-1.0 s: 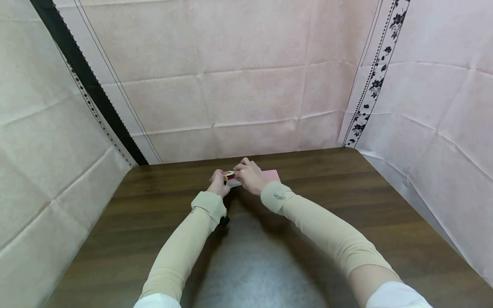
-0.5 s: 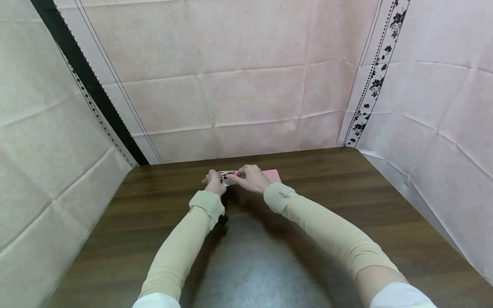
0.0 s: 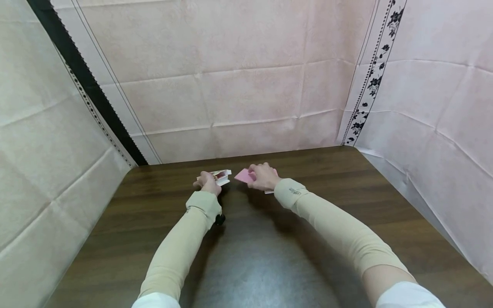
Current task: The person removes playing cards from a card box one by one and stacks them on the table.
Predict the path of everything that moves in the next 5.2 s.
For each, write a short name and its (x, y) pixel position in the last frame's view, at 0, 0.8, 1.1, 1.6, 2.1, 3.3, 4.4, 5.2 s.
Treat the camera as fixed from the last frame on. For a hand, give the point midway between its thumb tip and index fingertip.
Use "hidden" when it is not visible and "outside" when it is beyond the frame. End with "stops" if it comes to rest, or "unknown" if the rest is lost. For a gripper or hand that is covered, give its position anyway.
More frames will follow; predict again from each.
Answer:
playing card box: (218, 178) (222, 179) (224, 179) (230, 176) (229, 176) (223, 178) (229, 176) (232, 176)
pink-backed playing card: (245, 176) (264, 177) (268, 177) (268, 177) (268, 177) hidden hidden hidden
left hand: (200, 179) (203, 179) (206, 179) (221, 172) (215, 173) (205, 179) (213, 175) (223, 172)
right hand: (247, 178) (265, 176) (263, 177) (236, 182) (234, 180) (265, 172) (235, 179) (236, 177)

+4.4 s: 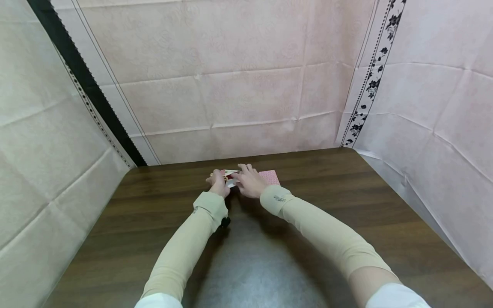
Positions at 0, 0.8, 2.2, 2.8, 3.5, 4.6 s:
pink-backed playing card: hidden hidden (246, 174) (267, 173) (264, 177) (263, 177)
left hand: (212, 176) (222, 173) (203, 178) (210, 179) (215, 177) (227, 176)
right hand: (234, 180) (235, 179) (247, 177) (267, 173) (263, 177) (264, 172)

